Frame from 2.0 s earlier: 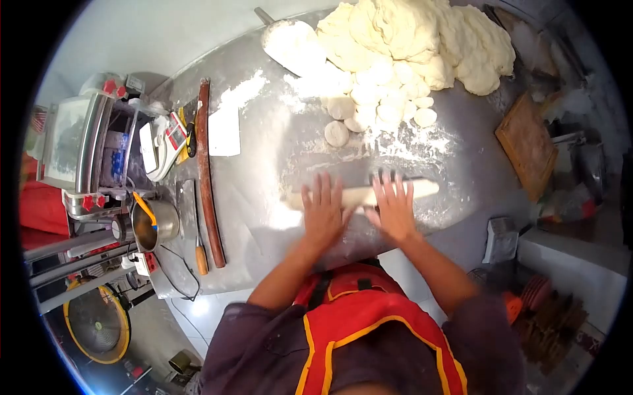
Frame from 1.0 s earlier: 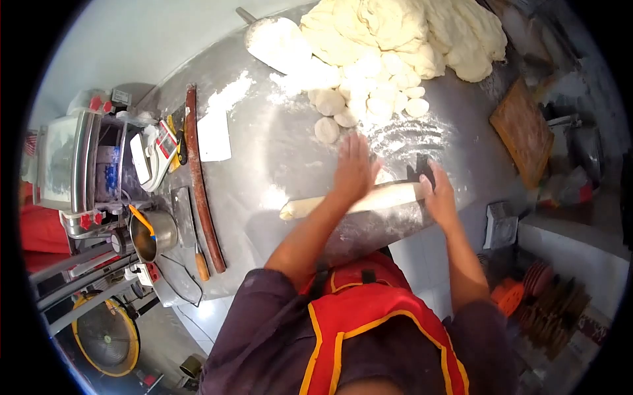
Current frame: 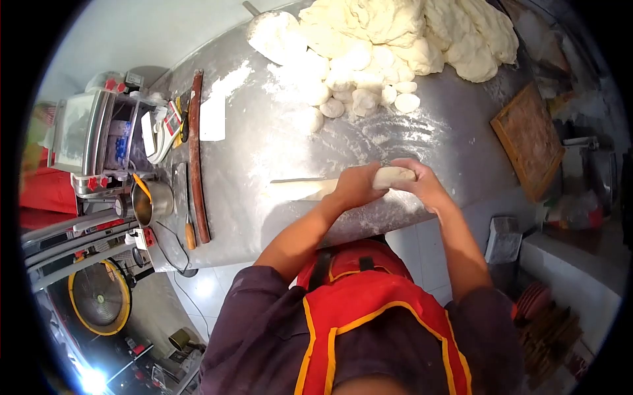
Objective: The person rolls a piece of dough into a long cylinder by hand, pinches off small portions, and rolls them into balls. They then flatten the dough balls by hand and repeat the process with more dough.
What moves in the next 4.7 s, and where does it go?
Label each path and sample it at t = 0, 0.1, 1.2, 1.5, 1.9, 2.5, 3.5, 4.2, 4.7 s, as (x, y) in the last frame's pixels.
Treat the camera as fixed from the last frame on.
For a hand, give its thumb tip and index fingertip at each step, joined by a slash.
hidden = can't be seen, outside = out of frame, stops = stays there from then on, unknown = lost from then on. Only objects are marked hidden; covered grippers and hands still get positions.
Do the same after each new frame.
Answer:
long dough log: (341, 186) (342, 185) (338, 188) (339, 189) (329, 189) (326, 186) (320, 186) (317, 188) (304, 186)
small dough portion: hidden hidden hidden hidden (406, 185) (404, 126) stops
left hand: (387, 191)/(380, 173) (388, 191)/(381, 173) (394, 192)/(388, 175) (390, 186)/(387, 181) (385, 177)/(380, 177) (380, 187)/(372, 168) (377, 174)/(363, 162) (361, 185)/(358, 178) (357, 169)/(345, 165)
right hand: (393, 185)/(392, 166) (390, 184)/(388, 168) (389, 187)/(390, 174) (392, 185)/(390, 178) (397, 189)/(396, 179) (389, 161)/(396, 141) (404, 164)/(409, 148) (359, 184)/(361, 170) (372, 162)/(373, 147)

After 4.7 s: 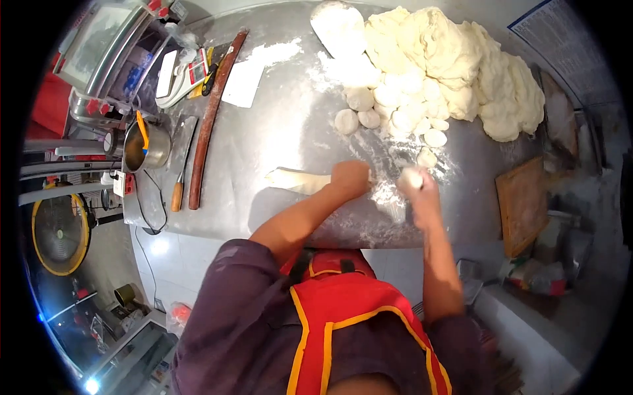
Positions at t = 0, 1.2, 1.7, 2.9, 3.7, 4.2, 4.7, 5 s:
long dough log: (318, 183) (313, 183) (321, 183) (302, 179) (321, 187) (303, 182) (313, 185) (315, 185)
small dough portion: (411, 179) (407, 156) stops
small dough portion: hidden (391, 206) (404, 184) stops
left hand: (375, 184)/(364, 176) (361, 189)/(354, 183) (353, 195)/(348, 176) (337, 186)/(324, 163) (350, 193)/(345, 191) (327, 188)/(315, 168) (336, 188)/(332, 181) (335, 187)/(327, 188)
right hand: (398, 184)/(402, 170) (382, 206)/(384, 196) (359, 190)/(371, 166) (377, 151)/(386, 136) (349, 192)/(350, 183) (371, 191)/(380, 174) (330, 186)/(334, 174) (334, 186)/(334, 181)

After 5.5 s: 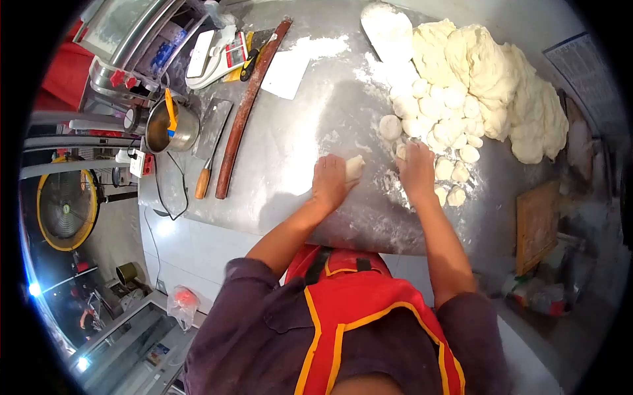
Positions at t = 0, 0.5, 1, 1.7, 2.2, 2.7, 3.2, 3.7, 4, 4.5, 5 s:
long dough log: (345, 169) (363, 186) (352, 179) (362, 186) (364, 186) (345, 173) (370, 177) stops
left hand: (356, 183)/(345, 165) (371, 193)/(368, 185) (361, 192)/(349, 177) (363, 198)/(358, 181) (360, 193)/(352, 193) (343, 158)/(350, 165) (358, 171)/(372, 189) (326, 144)/(320, 134) stops
right hand: (398, 160)/(410, 141) (370, 191)/(374, 180) (392, 195)/(399, 181) (359, 190)/(362, 179) (362, 193)/(362, 185) (374, 147)/(383, 139) (367, 175)/(374, 169) (397, 80)/(405, 74) (387, 73)/(405, 62) (419, 88)/(424, 80) (389, 68)/(404, 66)

